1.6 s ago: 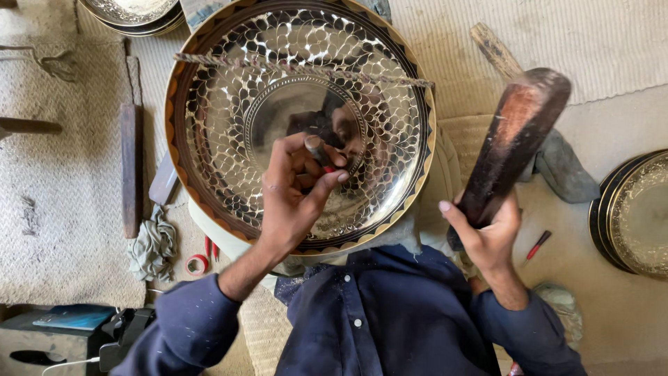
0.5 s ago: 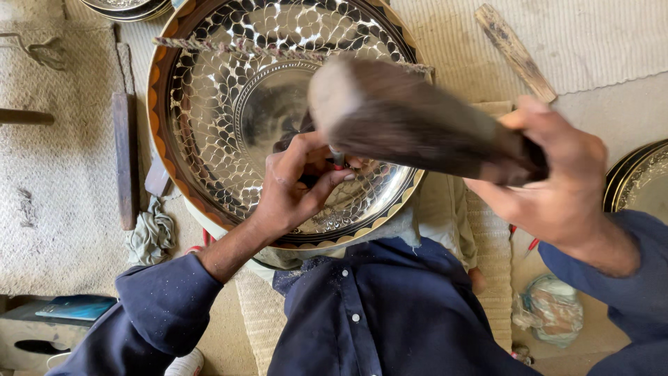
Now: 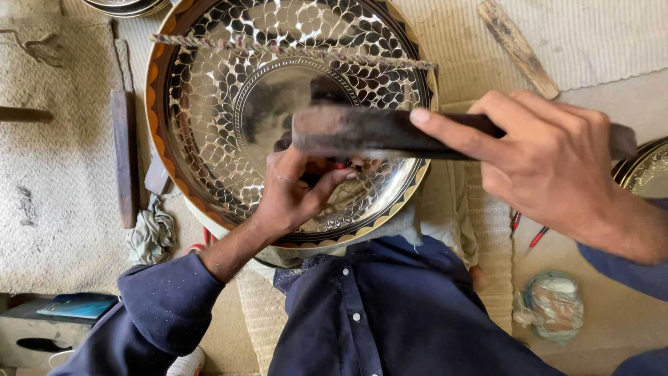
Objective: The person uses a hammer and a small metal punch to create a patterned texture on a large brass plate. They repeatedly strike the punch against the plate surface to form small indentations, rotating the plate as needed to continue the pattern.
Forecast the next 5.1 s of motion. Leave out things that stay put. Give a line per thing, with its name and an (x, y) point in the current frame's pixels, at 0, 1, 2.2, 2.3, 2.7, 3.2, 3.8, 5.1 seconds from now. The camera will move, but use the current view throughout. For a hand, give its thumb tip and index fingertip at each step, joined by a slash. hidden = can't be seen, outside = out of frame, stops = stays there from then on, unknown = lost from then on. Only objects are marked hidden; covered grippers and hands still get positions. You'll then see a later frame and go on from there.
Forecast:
dark wooden mallet: (449, 136) (410, 106) (410, 118) (407, 105) (542, 81) (409, 133) (417, 136) (410, 123)
metal punch with red band: (340, 164) (344, 151) (337, 154) (325, 142) (338, 153) (345, 165) stops
left hand: (348, 170)/(341, 147) (342, 168)/(338, 136) (342, 164)/(336, 136) (335, 155)/(326, 132) (342, 169)/(339, 142) (347, 177)/(351, 154) (350, 178)/(355, 155) (344, 177)/(342, 146)
right hand: (482, 129)/(421, 119) (476, 136)/(446, 78) (495, 123)/(411, 95) (482, 127)/(433, 77) (472, 126)/(524, 68) (471, 131)/(435, 116) (461, 128)/(407, 110) (471, 133)/(438, 90)

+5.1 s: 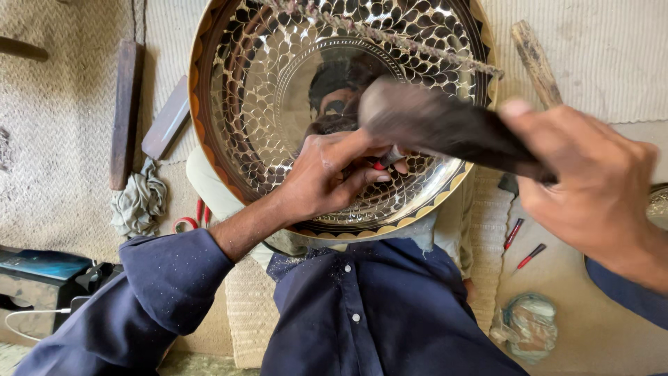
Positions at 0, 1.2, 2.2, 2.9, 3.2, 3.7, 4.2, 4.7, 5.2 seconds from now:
dark wooden mallet: (464, 131) (447, 140) (437, 122) (464, 152) (438, 133) (441, 107) (464, 151) (451, 87) (504, 211)
metal punch with red band: (387, 159) (336, 167) (362, 177) (359, 175) (358, 174) (361, 174) (358, 178) (358, 166) (267, 209)
left hand: (382, 174)/(390, 141) (358, 178)/(332, 153) (367, 190)/(361, 174) (361, 189)/(362, 174) (366, 186)/(361, 168) (367, 185)/(365, 163) (366, 183)/(357, 165) (368, 180)/(356, 156) (292, 208)/(250, 199)
right hand: (520, 151)/(511, 103) (504, 148)/(492, 108) (498, 154)/(475, 79) (531, 137)/(450, 135) (521, 153)/(473, 98) (506, 148)/(483, 73) (530, 144)/(458, 120) (509, 127)/(505, 48) (491, 208)/(507, 189)

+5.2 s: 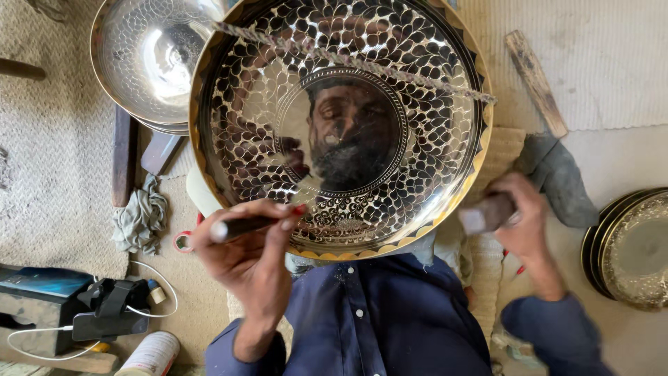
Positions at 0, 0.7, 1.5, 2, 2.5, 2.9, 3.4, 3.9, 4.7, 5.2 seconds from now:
dark wooden mallet: (488, 213) (485, 278) (485, 278) (485, 278) (469, 253) (590, 285) (467, 282) (533, 297) (528, 257) (485, 256)
metal punch with red band: (256, 221) (187, 269) (230, 238) (356, 188) (410, 216) (406, 242) (403, 248) (406, 235) (407, 233) (408, 241)
left hand: (280, 219)/(238, 213) (216, 258)/(167, 263) (255, 242)/(222, 227) (353, 210)/(367, 176) (395, 229)/(433, 208) (383, 243)/(430, 245) (380, 247)/(428, 250) (380, 239)/(425, 232) (382, 233)/(424, 231) (386, 245)/(432, 241)
right hand: (477, 210)/(491, 191) (353, 303)/(340, 238) (340, 310)/(324, 257) (396, 326)/(397, 316) (488, 256)/(482, 227) (503, 295)/(540, 262) (469, 280)/(498, 281) (471, 273)/(502, 277) (494, 270)/(530, 252) (491, 271)/(527, 246)

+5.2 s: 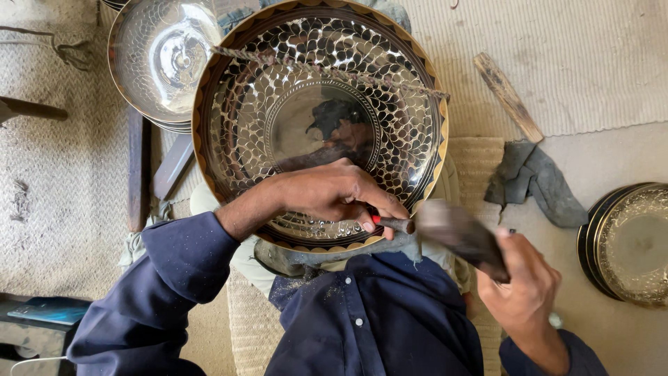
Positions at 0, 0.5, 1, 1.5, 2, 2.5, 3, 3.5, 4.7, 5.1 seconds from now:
dark wooden mallet: (467, 238) (453, 237) (473, 203) (445, 222) (443, 204) (472, 192) (456, 199) (473, 199) (484, 179) (470, 169)
metal punch with red band: (392, 223) (387, 221) (387, 199) (381, 211) (384, 202) (389, 201) (387, 201) (389, 204) (380, 198) (376, 188)
left hand: (374, 230)/(412, 220) (373, 227)/(399, 224) (380, 222)/(406, 184) (377, 227)/(401, 209) (380, 221)/(387, 196) (377, 219)/(400, 186) (376, 218)/(400, 185) (378, 222)/(404, 191) (370, 213)/(390, 182) (372, 208)/(381, 173)
right hand: (480, 259)/(501, 224) (479, 252)/(495, 227) (436, 239)/(466, 216) (468, 244)/(482, 225) (473, 231)/(490, 191) (475, 228)/(492, 177) (484, 229)/(486, 181) (480, 228)/(493, 184) (467, 222)/(493, 173) (471, 216)/(490, 160)

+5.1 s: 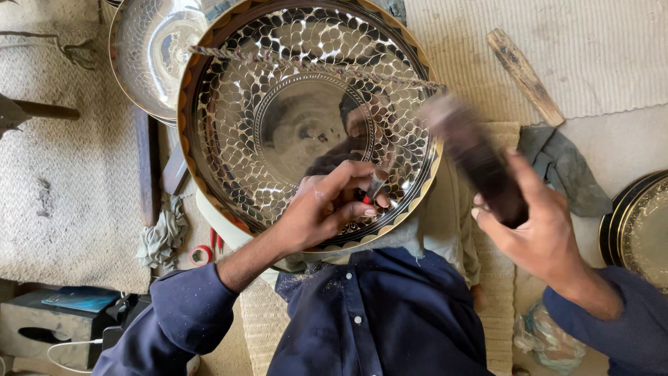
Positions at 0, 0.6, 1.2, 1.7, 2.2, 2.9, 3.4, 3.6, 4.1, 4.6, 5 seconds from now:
dark wooden mallet: (478, 162) (435, 174) (439, 159) (458, 156) (468, 162) (586, 260) (511, 202) (513, 204) (456, 206) (504, 198) (529, 197)
metal punch with red band: (374, 187) (373, 193) (374, 190) (377, 191) (359, 170) (394, 208) (392, 210) (393, 210) (384, 211) (393, 210) (393, 202)
left hand: (370, 209)/(379, 171) (370, 210)/(371, 177) (370, 208)/(375, 168) (372, 208)/(381, 171) (362, 190)/(370, 155) (381, 223)/(411, 196) (379, 220)/(411, 197) (381, 221)/(411, 198) (378, 223)/(411, 200) (378, 220)/(410, 196) (380, 216)/(406, 188)
right hand: (479, 213)/(500, 151) (478, 194)/(471, 143) (479, 193)/(462, 142) (479, 198)/(478, 134) (460, 204)/(487, 150) (495, 251)/(594, 228) (487, 233)/(517, 195) (490, 228)/(512, 192) (495, 227)/(505, 185) (504, 228)/(528, 181) (508, 227)/(544, 187)

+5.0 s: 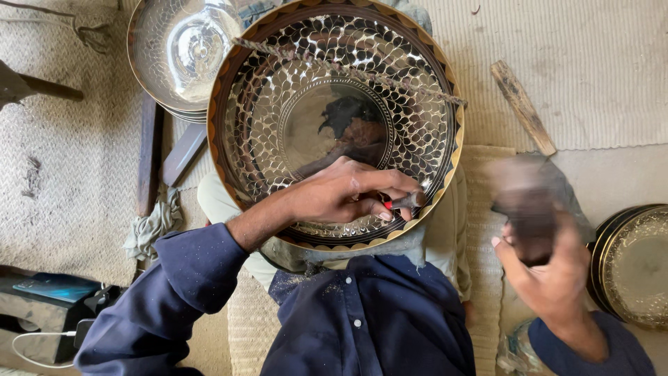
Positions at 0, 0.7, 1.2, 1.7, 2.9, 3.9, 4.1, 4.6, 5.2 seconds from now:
dark wooden mallet: (527, 211) (479, 208) (467, 200) (511, 193) (486, 206) (514, 220) (511, 215) (488, 210) (498, 211)
metal punch with red band: (405, 202) (405, 205) (403, 197) (408, 195) (407, 190) (417, 208) stops
left hand: (391, 215)/(420, 189) (391, 217)/(425, 193) (391, 209)/(413, 181) (388, 206)/(417, 179) (395, 207)/(424, 173) (398, 214)/(433, 198) stops
right hand: (504, 238)/(542, 203) (490, 232)/(513, 209) (500, 228)/(522, 183) (505, 227)/(536, 171) (490, 235)/(524, 194) (487, 246)/(522, 215) (490, 247)/(531, 208) (497, 246)/(508, 208) (512, 246)/(519, 210)

